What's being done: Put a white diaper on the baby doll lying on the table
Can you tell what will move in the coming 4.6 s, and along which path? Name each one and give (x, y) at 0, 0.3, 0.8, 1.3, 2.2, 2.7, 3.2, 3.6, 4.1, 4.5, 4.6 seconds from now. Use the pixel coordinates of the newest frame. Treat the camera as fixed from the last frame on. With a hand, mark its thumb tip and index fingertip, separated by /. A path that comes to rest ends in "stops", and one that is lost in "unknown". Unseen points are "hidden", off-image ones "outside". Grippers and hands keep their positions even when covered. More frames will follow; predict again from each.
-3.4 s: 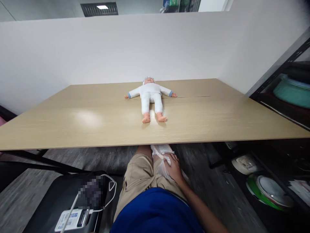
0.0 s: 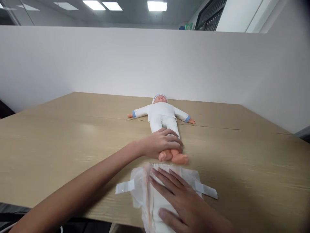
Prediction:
white diaper: (164, 197) (162, 171) (162, 156) (161, 140) (161, 140) (161, 135) (159, 118) (160, 128) (162, 135) stops
baby doll in white outfit: (162, 116) (160, 111) (168, 107) (161, 112) (160, 117) (160, 116) (159, 117) (160, 126) (160, 128) stops
left hand: (171, 153)/(180, 153) (180, 129)/(182, 121) (174, 105)/(173, 100) (179, 125)/(181, 115) (137, 145)/(154, 142) (152, 142)/(151, 144) (154, 105)/(154, 110) (150, 116)/(148, 119) (179, 127)/(175, 124) (177, 131)/(174, 121) (176, 130)/(174, 119)
right hand: (160, 216)/(148, 183) (158, 169)/(149, 152) unknown

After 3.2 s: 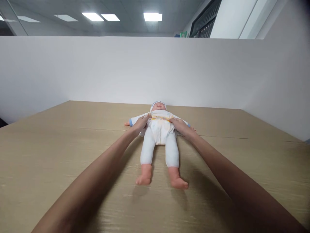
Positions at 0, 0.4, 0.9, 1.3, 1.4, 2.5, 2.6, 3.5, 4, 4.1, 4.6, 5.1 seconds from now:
white diaper: (159, 130) (161, 144) (163, 152) (162, 153) (161, 154) (155, 150) (157, 151) (162, 155) stops
baby doll in white outfit: (159, 126) (161, 136) (162, 140) (161, 139) (160, 139) (159, 139) (160, 139) (161, 138) (161, 136) stops
left hand: (153, 115)/(153, 120) (149, 129)/(147, 131) (183, 142)/(178, 136) (180, 145)/(176, 133) (179, 145)/(176, 131) (147, 128)/(140, 136) (156, 126)/(148, 136) (154, 170)/(148, 169) (159, 164)/(152, 165) (158, 163)/(154, 163) (156, 161)/(146, 152) (158, 155)/(157, 155)
right hand: (168, 118)/(167, 123) (178, 135)/(178, 136) (186, 149)/(192, 150) (178, 133)/(185, 141) (172, 132)/(178, 138) (151, 135)/(158, 134) (150, 137)/(157, 136) (173, 176)/(173, 176) (167, 167)/(168, 169) (167, 168)/(167, 167) (168, 162)/(174, 157) (169, 158)/(171, 161)

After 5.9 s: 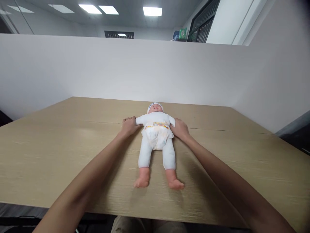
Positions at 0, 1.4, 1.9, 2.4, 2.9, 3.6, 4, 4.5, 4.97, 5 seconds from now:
white diaper: (157, 137) outside outside outside outside outside outside outside stops
baby doll in white outfit: (156, 126) outside outside outside stops
right hand: (172, 124)/(173, 123) outside outside outside outside outside stops

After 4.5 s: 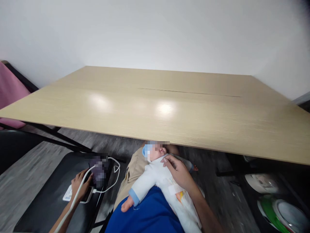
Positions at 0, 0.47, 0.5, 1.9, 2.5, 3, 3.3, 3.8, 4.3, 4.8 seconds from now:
left hand: (91, 174)/(89, 170) (95, 172)/(90, 170) (95, 172)/(90, 170) (101, 172)/(89, 169) (96, 170)/(89, 169) (97, 170)/(89, 170) (99, 170)/(89, 169) (87, 173)/(89, 170) (90, 173)/(90, 170) (94, 171)/(89, 170)

